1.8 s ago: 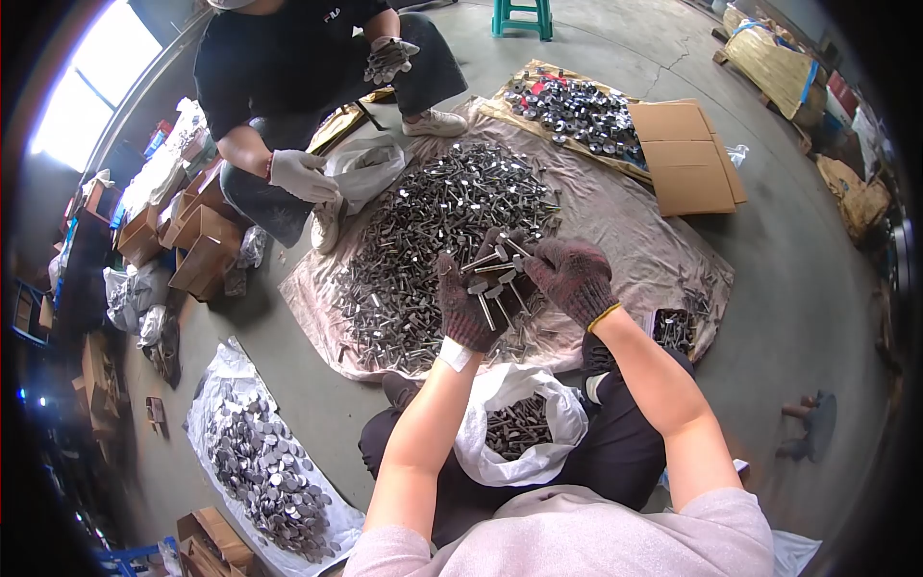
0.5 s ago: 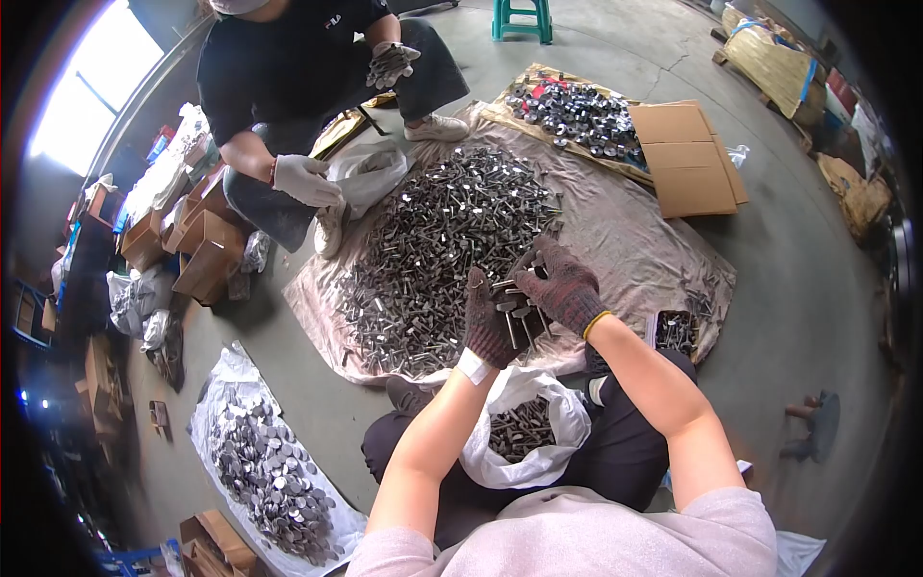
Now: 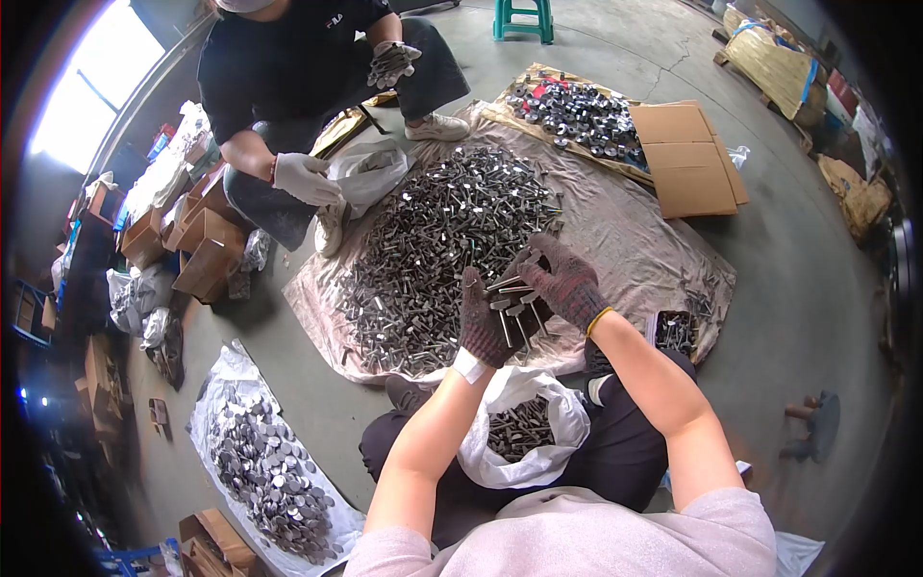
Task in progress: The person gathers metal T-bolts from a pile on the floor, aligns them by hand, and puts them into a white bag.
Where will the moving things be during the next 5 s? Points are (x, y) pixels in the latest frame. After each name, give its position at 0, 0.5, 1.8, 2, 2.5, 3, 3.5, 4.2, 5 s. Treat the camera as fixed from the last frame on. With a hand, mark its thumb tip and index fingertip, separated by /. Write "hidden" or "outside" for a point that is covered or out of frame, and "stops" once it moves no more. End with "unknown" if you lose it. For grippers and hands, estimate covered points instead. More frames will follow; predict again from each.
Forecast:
handful of metal T-bolts: (513, 306) (487, 324) (495, 385) (496, 386) (485, 375) (497, 344) (508, 317) (519, 323) (508, 330)
left hand: (462, 263)/(531, 251) (429, 300)/(496, 274) (448, 374)/(490, 345) (456, 377)/(491, 345) (434, 366)/(480, 335) (460, 279)/(453, 267) (426, 331)/(426, 333) (443, 340)/(450, 339) (490, 341)/(487, 332)
right hand: (519, 269)/(533, 239) (546, 249)/(544, 238) (518, 337)/(511, 328) (517, 340)/(512, 329) (512, 328)/(517, 297) (488, 284)/(440, 287) (549, 286)/(502, 279) (566, 295)/(515, 286) (556, 299)/(502, 292)

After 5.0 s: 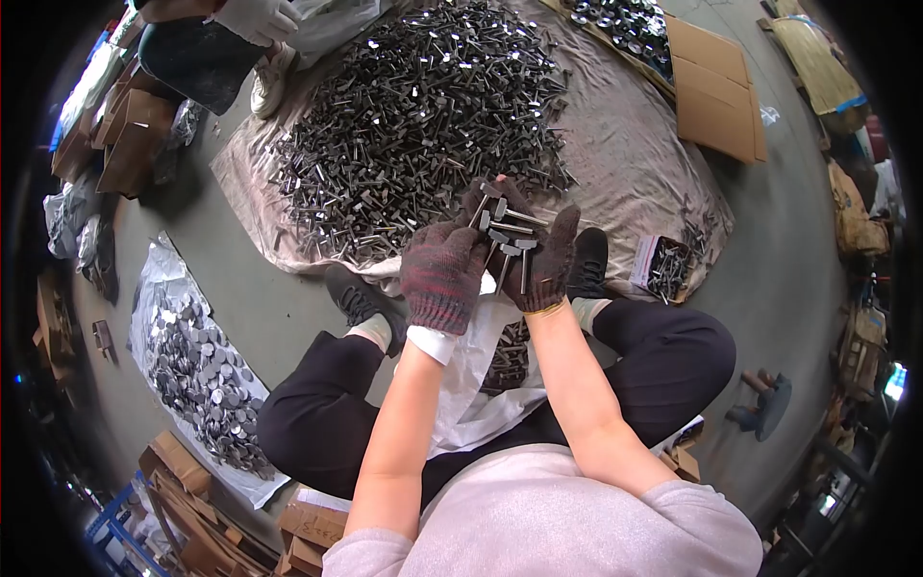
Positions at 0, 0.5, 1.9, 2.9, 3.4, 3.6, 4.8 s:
handful of metal T-bolts: hidden hidden hidden hidden hidden (516, 156) (490, 171)
left hand: (475, 245)/(472, 231) (401, 235)/(397, 229) (463, 368)/(448, 299) (413, 289)/(401, 257) (398, 253)/(385, 224) (410, 246)/(396, 217) (464, 160)/(482, 149)
right hand: (583, 205)/(506, 179) (594, 214)/(521, 182) (532, 324)/(535, 312) (505, 214)/(513, 174) (495, 154)/(505, 122) (507, 167)/(509, 145) (544, 161)/(546, 147)

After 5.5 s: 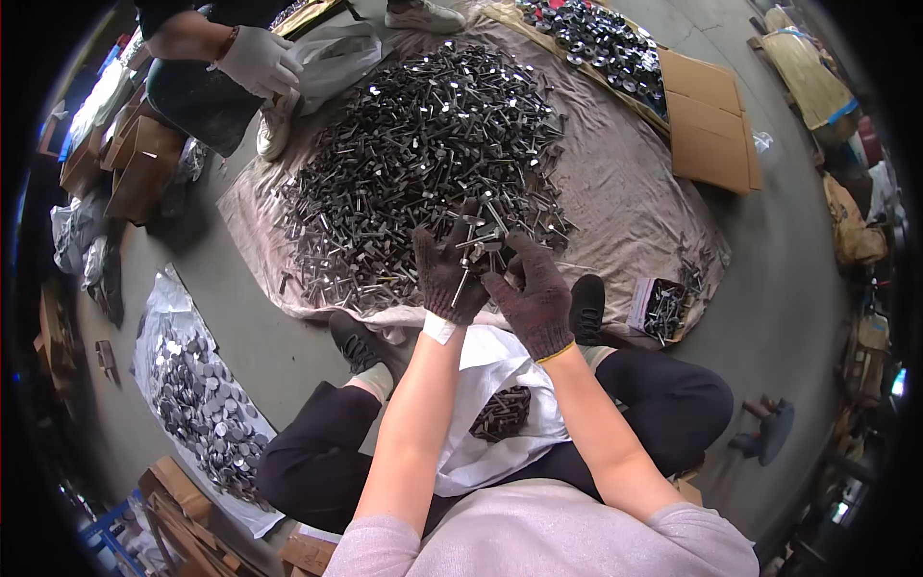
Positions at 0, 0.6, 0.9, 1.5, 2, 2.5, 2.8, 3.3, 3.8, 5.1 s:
handful of metal T-bolts: (480, 248) (465, 273) (466, 280) (457, 307) (462, 330) (461, 339) (463, 344) (473, 359) (470, 358) (450, 342)
left hand: (408, 231)/(471, 199) (407, 255)/(459, 219) (401, 270)/(465, 227) (383, 294)/(449, 244) (387, 312)/(458, 271) (394, 319)/(462, 275) (391, 324)/(465, 277) (396, 328)/(490, 296) (395, 327)/(483, 295) (381, 328)/(444, 284)
right hand: (492, 273)/(510, 244) (497, 297)/(497, 284) (463, 332)/(469, 322) (505, 334)/(517, 322) (498, 320)/(507, 307) (500, 336)/(506, 328) (526, 298)/(529, 286) (487, 294)/(487, 287) (489, 312)/(486, 291) (469, 383)/(484, 372)

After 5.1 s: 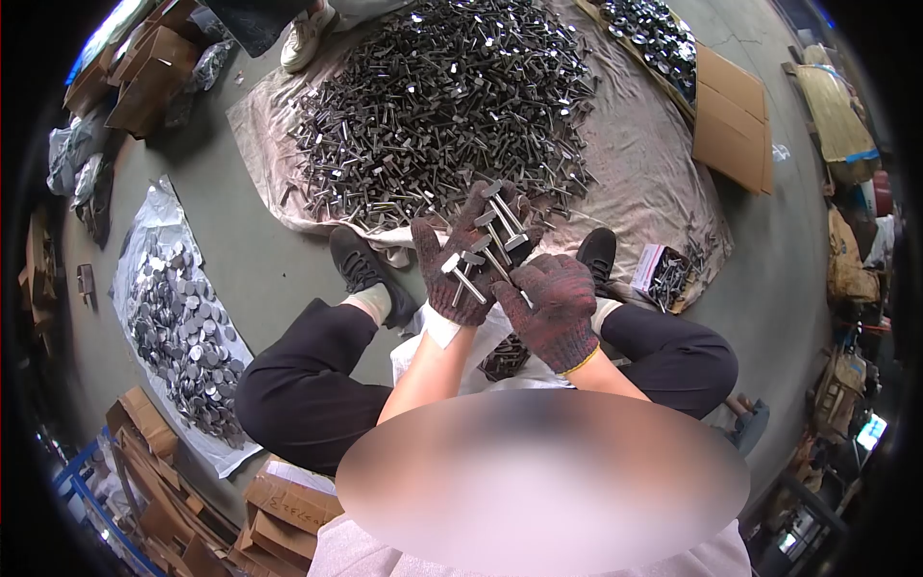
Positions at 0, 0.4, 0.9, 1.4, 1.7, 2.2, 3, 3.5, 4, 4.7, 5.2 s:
handful of metal T-bolts: (485, 245) (483, 243) (480, 247) (500, 247) (509, 247) (492, 243) (493, 254) (536, 213) (547, 214) (584, 255) hidden
single metal T-bolt: (498, 265) (503, 260) (566, 250) hidden hidden hidden hidden hidden hidden hidden hidden
left hand: (412, 219)/(487, 184) (411, 221)/(485, 184) (421, 220)/(492, 192) (448, 223)/(510, 194) (442, 214)/(516, 188) (410, 226)/(488, 187) (446, 215)/(510, 183) (416, 176)/(424, 168) (434, 195)/(443, 195) (449, 199)/(455, 197) (427, 212)/(431, 206)
right hand: (498, 293)/(516, 283) (518, 281)/(527, 273) (579, 278)/(587, 279) (690, 291)/(695, 292) (644, 244)/(639, 240) (467, 305)/(488, 304) (525, 212)/(533, 187) (600, 193)/(554, 160) (611, 199)/(560, 166) (623, 210)/(571, 204) (523, 336)/(510, 338)

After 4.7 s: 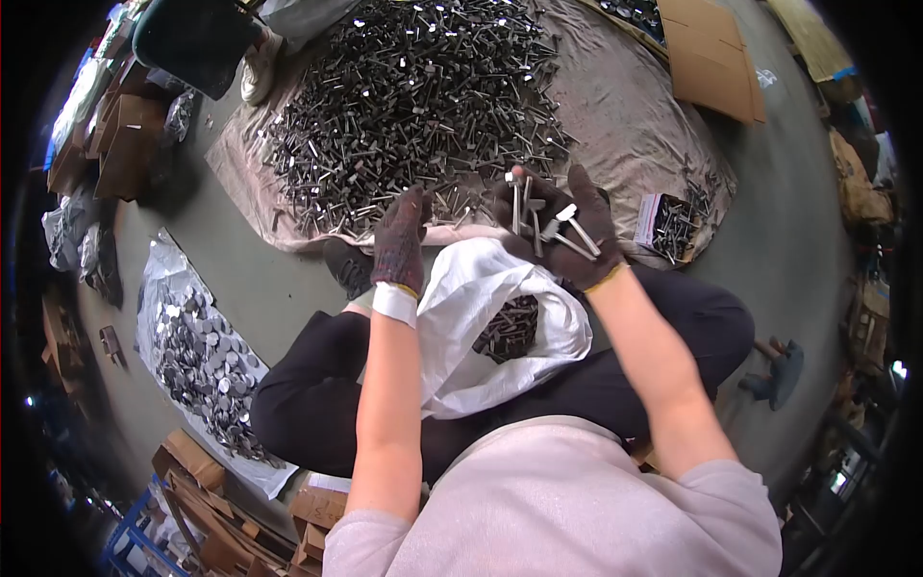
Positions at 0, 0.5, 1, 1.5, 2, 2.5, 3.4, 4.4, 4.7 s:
handful of metal T-bolts: hidden hidden hidden hidden (505, 143) (469, 158) (451, 172) (450, 263) (456, 265)
single metal T-bolt: hidden hidden hidden hidden hidden hidden (443, 133) (438, 215) (439, 223)
left hand: (409, 193)/(419, 189) (390, 211)/(397, 204) (392, 202)/(404, 200) (407, 182)/(413, 184) (417, 184)/(424, 184) (446, 135)/(473, 135) (388, 152)/(451, 111) (381, 234)/(449, 185) (384, 242)/(449, 196)
right hand: (583, 164)/(521, 170) (509, 315)/(498, 319) (514, 166)/(528, 126) (487, 138)/(488, 110) (500, 144)/(504, 136) (500, 121)/(498, 111) (476, 195)/(482, 178) (505, 239)/(503, 213) (520, 243)/(520, 230)

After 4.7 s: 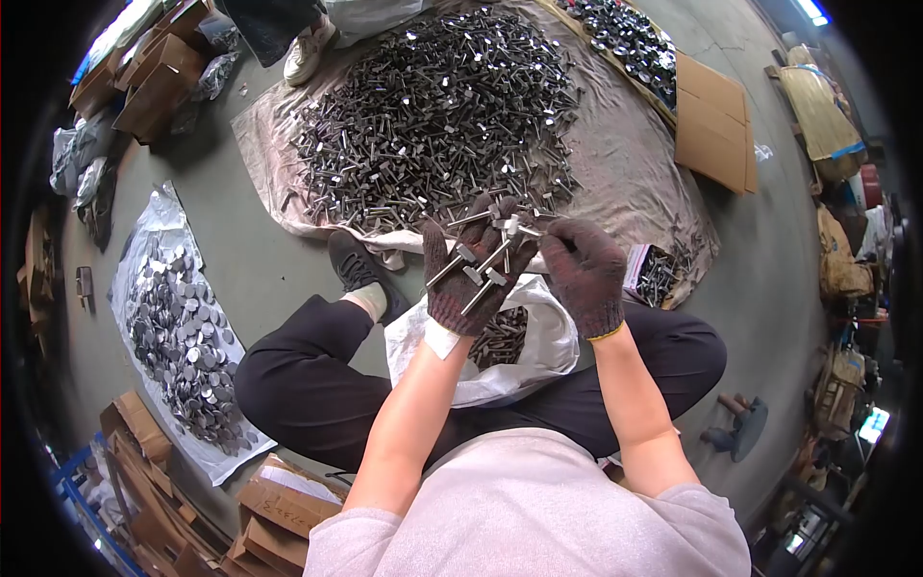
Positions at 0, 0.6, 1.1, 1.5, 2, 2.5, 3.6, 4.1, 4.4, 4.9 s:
handful of metal T-bolts: (483, 257) (476, 257) (486, 278) (494, 282) (517, 292) (520, 279) (496, 272) (492, 255) (505, 244) (527, 226)
single metal T-bolt: (475, 218) (469, 214) (491, 228) (499, 229) hidden hidden hidden hidden hidden hidden
left hand: (423, 224)/(487, 197) (425, 222)/(480, 192) (447, 225)/(508, 204) (463, 229)/(521, 215) (495, 233)/(548, 228) (494, 230)/(546, 222) (468, 229)/(517, 211) (468, 221)/(501, 198) (525, 188)/(509, 147) (369, 196)/(384, 193)
right hand: (542, 246)/(545, 235) (526, 259)/(528, 253) (517, 230)/(517, 219) (530, 225)/(520, 223) (533, 231)/(532, 242) (681, 263)/(689, 258) (573, 227)/(569, 216) (512, 227)/(534, 200) (551, 188)/(510, 162) (576, 201)/(522, 179)

